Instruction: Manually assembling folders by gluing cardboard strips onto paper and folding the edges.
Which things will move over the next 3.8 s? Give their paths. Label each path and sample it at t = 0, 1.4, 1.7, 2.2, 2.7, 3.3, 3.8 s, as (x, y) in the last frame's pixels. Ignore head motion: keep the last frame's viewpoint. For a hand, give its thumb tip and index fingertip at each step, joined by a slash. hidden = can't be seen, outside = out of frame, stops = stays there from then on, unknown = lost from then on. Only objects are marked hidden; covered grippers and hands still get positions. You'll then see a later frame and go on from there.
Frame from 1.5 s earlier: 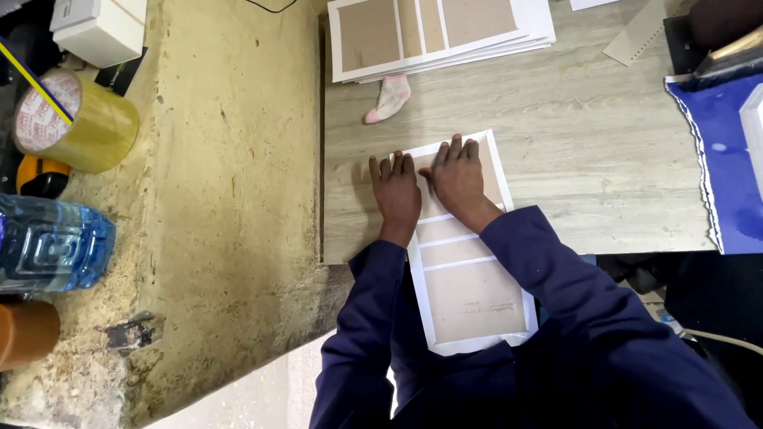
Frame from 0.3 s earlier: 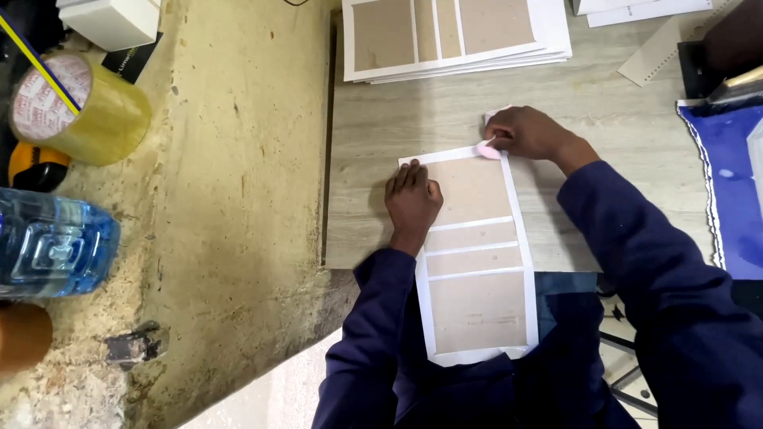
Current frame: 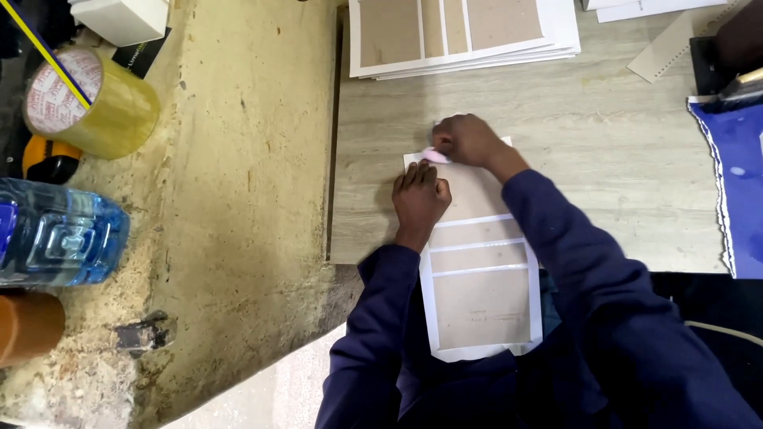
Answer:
white paper folder with cardboard panels: (476, 247) (485, 249) (432, 298) (478, 242) (470, 242) (471, 247) (470, 249)
small white and pink sock: (439, 148) (542, 110) stops
left hand: (432, 181)/(433, 171) (389, 178)/(385, 166) (390, 174)/(385, 166) (375, 166)/(398, 150) (400, 154)/(400, 146) (401, 156)/(402, 153) (402, 158)/(403, 155)
right hand: (433, 150)/(439, 147) (440, 328)/(444, 317) (473, 279)/(456, 268) (530, 163)/(527, 151) (507, 132)/(505, 123) (515, 133)/(508, 133) (508, 134)/(507, 143)

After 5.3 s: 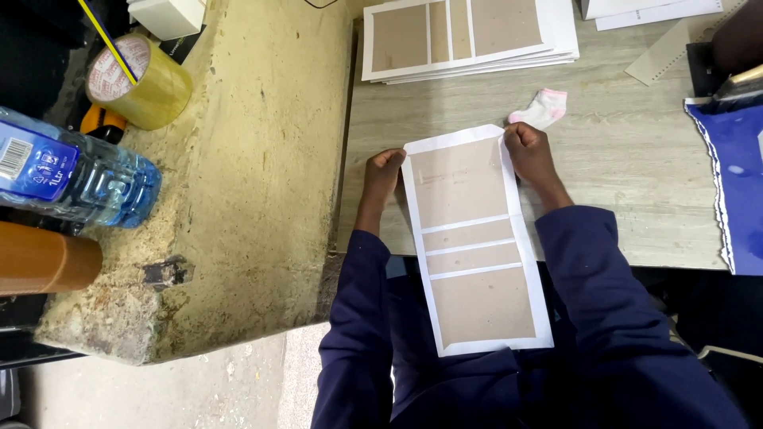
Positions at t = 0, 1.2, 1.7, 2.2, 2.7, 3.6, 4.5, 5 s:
white paper folder with cardboard panels: (472, 244) (472, 254) (473, 253) (475, 253) (476, 253) (471, 251) (485, 250) (389, 94)
small white and pink sock: (541, 110) (541, 110) (541, 110) (541, 110) (444, 171) (437, 165) (564, 154) (569, 154)
left hand: (404, 153)/(411, 156) (426, 192)/(426, 185) (433, 186)/(435, 166) (428, 183)/(432, 165) (431, 181)/(433, 170) (427, 188)/(434, 185) (452, 241)/(449, 239) (438, 146)/(448, 127)
right hand: (511, 133)/(501, 137) (446, 188)/(444, 177) (436, 187)/(465, 152) (482, 141)/(485, 142) (442, 168)/(444, 167) (442, 162)/(441, 165) (545, 180)/(551, 165) (555, 167)/(561, 169)

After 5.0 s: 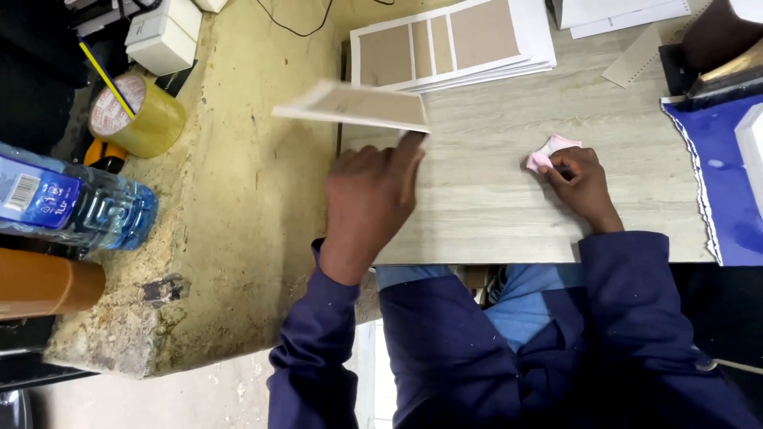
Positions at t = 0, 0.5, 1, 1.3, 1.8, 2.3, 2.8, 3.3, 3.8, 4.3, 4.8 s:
white paper folder with cardboard panels: (364, 107) (464, 171) stops
small white and pink sock: (551, 154) (585, 136) (503, 173) (493, 156) (477, 121) (500, 165) (471, 147) (481, 175) (454, 128) (461, 190) (437, 131)
left hand: (412, 152)/(421, 134) (432, 201)/(410, 180) (433, 183)/(412, 161) (450, 184)/(415, 156) (451, 184)/(416, 157) (452, 184)/(417, 157) (441, 180)/(417, 158) (440, 180)/(416, 158) (426, 179)/(416, 159) (422, 182)/(414, 160) (419, 182)/(410, 158)
right hand: (538, 167)/(544, 169) (566, 146)/(576, 145) (502, 206)/(500, 192) (486, 185)/(486, 179) (470, 145)/(472, 142) (489, 192)/(488, 186) (464, 173)/(456, 163) (472, 200)/(465, 192) (443, 150)/(441, 143) (450, 212)/(443, 203) (424, 148)/(425, 145)

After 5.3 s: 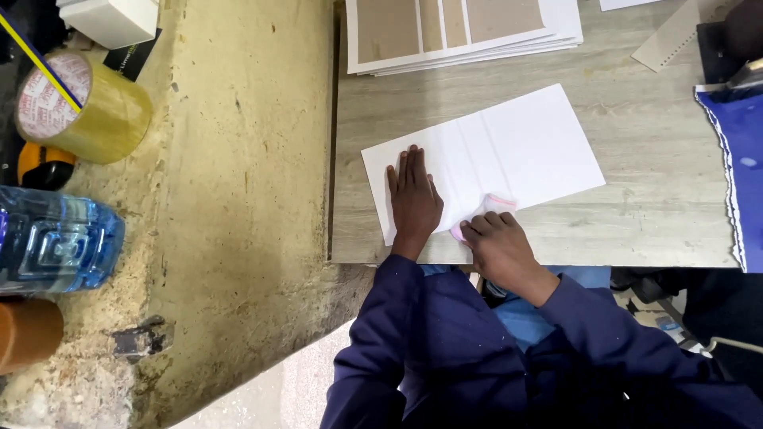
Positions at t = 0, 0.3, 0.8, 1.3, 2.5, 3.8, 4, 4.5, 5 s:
white paper folder with cardboard panels: (482, 164) (480, 164) (481, 164) (479, 163) (469, 171) (461, 169) (465, 170) (468, 172) (484, 172)
small white and pink sock: (485, 212) (476, 201) (536, 156) (547, 121) (518, 183) (574, 143) (591, 194) (550, 162) (461, 147)
left hand: (428, 178)/(420, 152) (427, 177)/(421, 153) (429, 177)/(426, 153) (420, 180)/(401, 158) (414, 182)/(404, 159) (532, 185)/(510, 156) (531, 187)/(510, 158) (403, 188)/(379, 164) (414, 188)/(390, 164)
right hand: (472, 243)/(466, 234) (473, 212)/(468, 202) (508, 166)/(509, 158) (542, 126)/(554, 128) (507, 200)/(509, 196) (559, 163)/(565, 161) (581, 216)/(583, 212) (526, 181)/(531, 183) (451, 168)/(448, 164)

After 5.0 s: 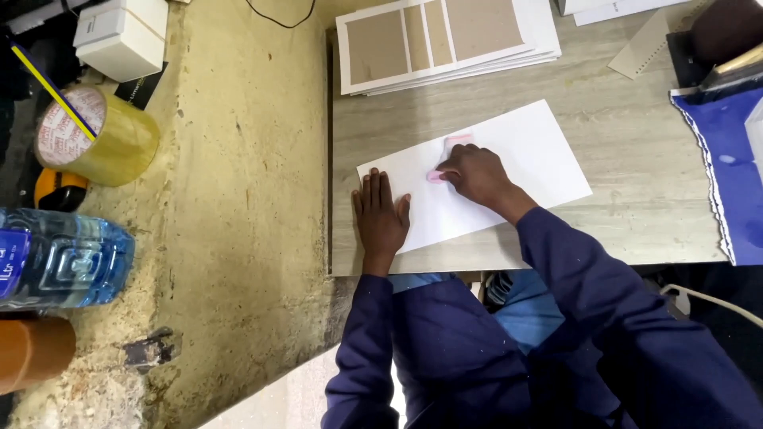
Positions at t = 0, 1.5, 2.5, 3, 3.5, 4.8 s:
small white and pink sock: (451, 155) (488, 209) (532, 119) (414, 229) (455, 199) (398, 229)
left hand: (409, 196)/(384, 175) (407, 195)/(383, 175) (399, 194)/(382, 176) (399, 196)/(384, 179) (384, 195)/(384, 180) (366, 206)/(366, 180)
right hand: (443, 175)/(440, 172) (485, 228)/(482, 226) (531, 119)/(539, 122) (403, 240)/(409, 238) (435, 207)/(436, 204) (395, 234)/(406, 235)

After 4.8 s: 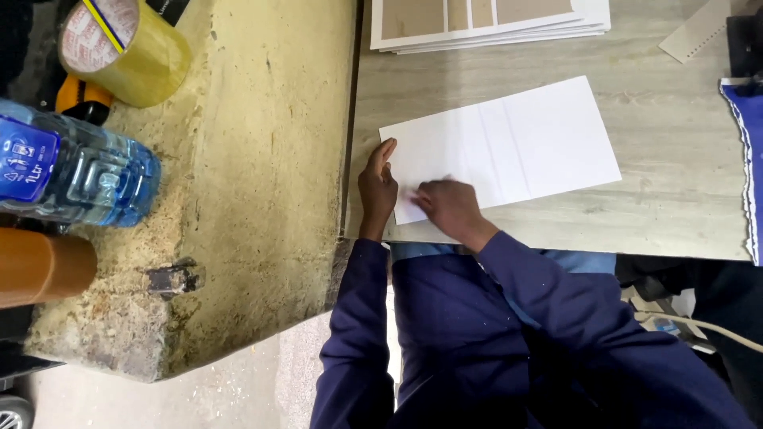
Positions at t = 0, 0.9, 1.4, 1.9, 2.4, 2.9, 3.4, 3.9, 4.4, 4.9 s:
white paper folder with cardboard panels: (498, 151) (498, 147) (500, 150) (500, 150) (501, 152) (525, 168) (513, 89) (502, 18) outside outside
small white and pink sock: (417, 194) (391, 156) (506, 87) (511, 201) (400, 255) (356, 228) (385, 188) stops
left hand: (387, 168)/(391, 139) (415, 204)/(400, 186) (419, 207)/(401, 189) (418, 210)/(403, 191) (390, 252)/(385, 241) (352, 220)/(352, 210) (379, 190)/(388, 182) stops
right hand: (414, 199)/(425, 202) (386, 159)/(398, 155) (506, 87)/(522, 90) (511, 203)/(522, 211) (436, 239)/(439, 188) (484, 224)/(470, 211) unknown

